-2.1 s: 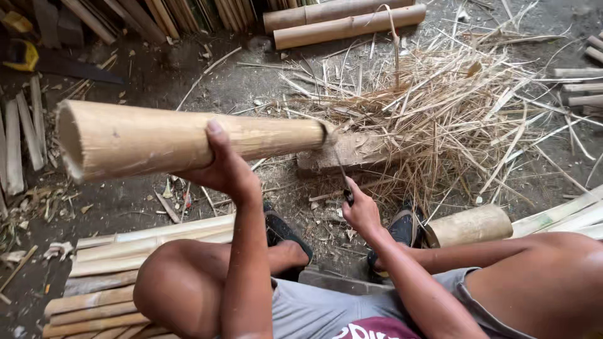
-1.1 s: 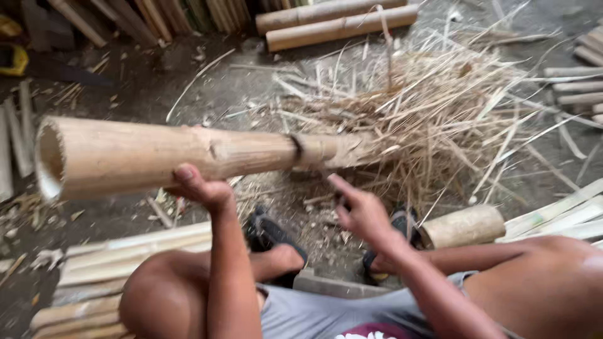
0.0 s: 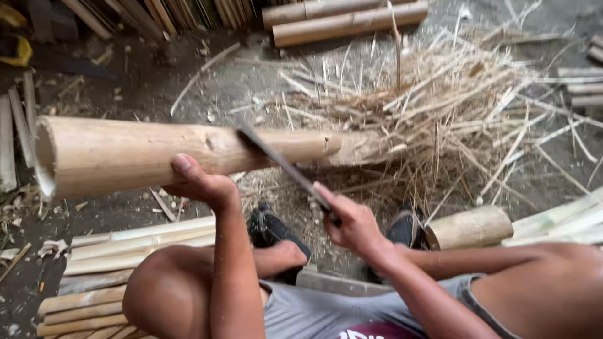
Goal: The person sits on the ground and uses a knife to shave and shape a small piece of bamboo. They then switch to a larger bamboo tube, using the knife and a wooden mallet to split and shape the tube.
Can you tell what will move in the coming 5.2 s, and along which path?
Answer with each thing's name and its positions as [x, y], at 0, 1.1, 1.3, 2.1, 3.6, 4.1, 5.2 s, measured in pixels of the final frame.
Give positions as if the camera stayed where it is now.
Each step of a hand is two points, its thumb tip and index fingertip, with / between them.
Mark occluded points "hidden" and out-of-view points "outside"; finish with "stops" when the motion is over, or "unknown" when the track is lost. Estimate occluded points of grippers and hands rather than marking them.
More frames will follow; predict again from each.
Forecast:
long knife with black handle: [287, 169] [352, 160] [335, 159] [352, 165] [306, 165] [291, 170] [279, 165]
left hand: [178, 162]/[158, 163] [185, 143]/[156, 158] [189, 141]/[148, 158] [197, 145]/[157, 160] [196, 141]/[164, 151] [200, 140]/[165, 151] [197, 133]/[135, 168]
right hand: [331, 217]/[319, 184] [358, 197]/[358, 175] [352, 203]/[350, 174] [357, 203]/[356, 180] [340, 199]/[330, 166] [332, 219]/[323, 186] [324, 204]/[315, 176]

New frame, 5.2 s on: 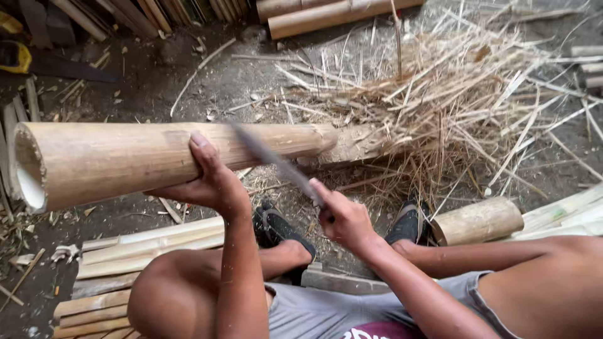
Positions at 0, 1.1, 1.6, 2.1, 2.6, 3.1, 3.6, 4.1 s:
large bamboo tube: [184, 153] [181, 142] [181, 150] [185, 161] [193, 161] [194, 157] [200, 93] [293, 84]
long knife with black handle: [281, 167] [314, 165] [314, 170] [307, 172] [324, 174] [328, 171] [358, 161] [358, 118]
left hand: [195, 140]/[136, 179] [206, 151]/[164, 118] [201, 149]/[164, 147] [195, 147]/[159, 159] [210, 163]/[174, 145] [214, 158]/[186, 127] [217, 69]/[158, 85] [320, 112]/[289, 82]
right hand: [328, 204]/[318, 176] [330, 207]/[328, 171] [338, 209]/[333, 176] [340, 218]/[332, 186] [349, 214]/[345, 183] [346, 211]/[342, 178] [359, 191]/[361, 181] [378, 200]/[375, 175]

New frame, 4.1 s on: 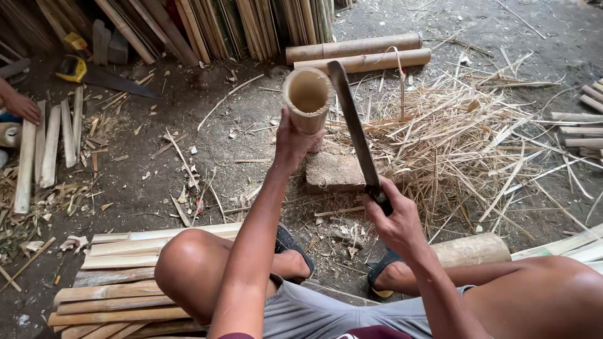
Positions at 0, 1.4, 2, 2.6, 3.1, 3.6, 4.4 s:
large bamboo tube: [307, 108] [316, 125] [313, 128] [319, 131] [310, 120] [291, 126] [295, 132]
long knife with black handle: [356, 137] [328, 123] [319, 125] [329, 131] [324, 114] [300, 122] [299, 132]
left hand: [327, 132]/[304, 107] [333, 140]/[294, 119] [334, 134]/[304, 115] [334, 140]/[296, 113] [315, 132]/[289, 113] [306, 139]/[269, 119] [305, 136]/[271, 117]
right hand: [367, 205]/[367, 184] [340, 191]/[344, 174] [336, 191]/[349, 184] [341, 200]/[352, 196] [330, 186]/[340, 183] [321, 192]/[332, 191] [317, 199]/[329, 194]

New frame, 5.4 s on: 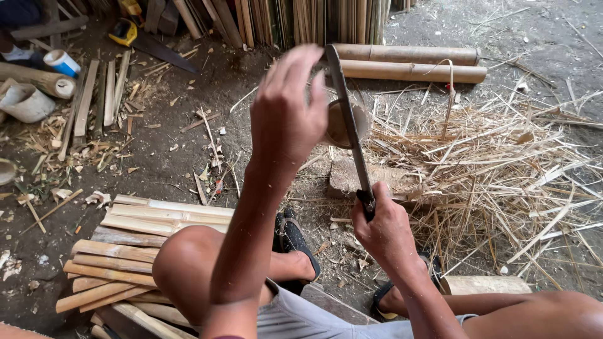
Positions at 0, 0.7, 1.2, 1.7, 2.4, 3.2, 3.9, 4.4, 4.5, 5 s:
large bamboo tube: [344, 124] [333, 124] [305, 75] [288, 75] [263, 85] [250, 87] [253, 90] [250, 94] stops
long knife with black handle: [351, 127] [358, 143] [283, 52] [266, 57] [217, 66] [214, 74] [216, 79] [210, 84] stops
left hand: [323, 82]/[320, 66] [424, 42]/[403, 11] [274, 88]/[271, 101] [259, 113]/[234, 101] [216, 120]/[193, 109] [213, 134]/[191, 125] [217, 133]/[193, 122] [213, 134]/[190, 128] stops
right hand: [357, 202]/[368, 202] [352, 189]/[368, 183] [285, 99]/[278, 83] [252, 150]/[252, 154] [242, 159]/[238, 160] [225, 181]/[225, 182] [226, 178]/[223, 178] [221, 183]/[218, 183] stops

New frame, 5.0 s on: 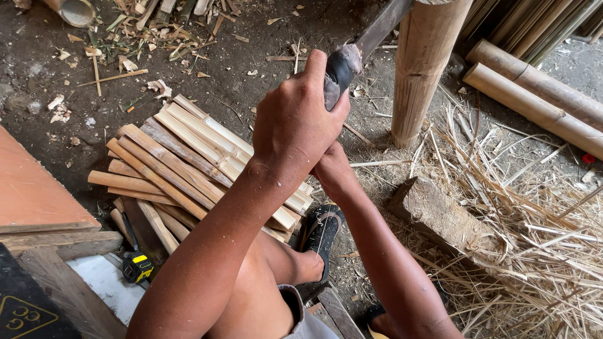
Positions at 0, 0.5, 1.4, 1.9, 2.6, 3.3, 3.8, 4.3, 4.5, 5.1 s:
large bamboo tube: [422, 68] [421, 68] [417, 68] [418, 70] [415, 72] [411, 75] [410, 75] [441, 83] [461, 88] [460, 92]
long knife with black handle: [379, 28] [379, 29] [377, 30] [376, 33] [372, 37] [360, 38] [364, 43] [407, 41] [434, 50] [425, 39]
left hand: [341, 93]/[320, 71] [341, 92]/[321, 71] [343, 91]/[322, 65] [344, 94]/[322, 70] [343, 96]/[319, 73] [335, 93]/[311, 71] [341, 101]/[315, 79] [368, 105]/[344, 78] [388, 109]/[368, 80] [367, 93]/[355, 68]
right hand: [301, 144]/[295, 142] [298, 145]/[293, 143] [297, 141]/[299, 126] [296, 139]/[298, 124] [301, 132]/[302, 119] [297, 132]/[292, 125] [310, 124]/[302, 120] [349, 115]/[340, 106] [371, 120]/[362, 105] [348, 104]/[337, 99]

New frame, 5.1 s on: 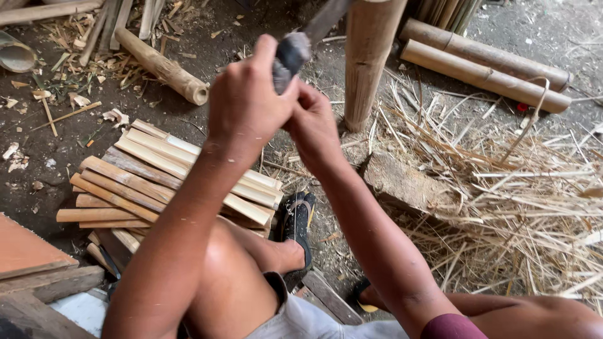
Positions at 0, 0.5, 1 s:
large bamboo tube: [367, 61] [289, 23] [279, 41]
long knife with black handle: [325, 21] outside [188, 14]
wooden club mallet: [162, 66] [162, 66] [169, 41]
left hand: [291, 79]/[274, 58] [196, 45]/[177, 36] [183, 59]/[173, 65]
right hand: [276, 92]/[266, 89] [212, 60]/[206, 59] [199, 74]/[202, 62]

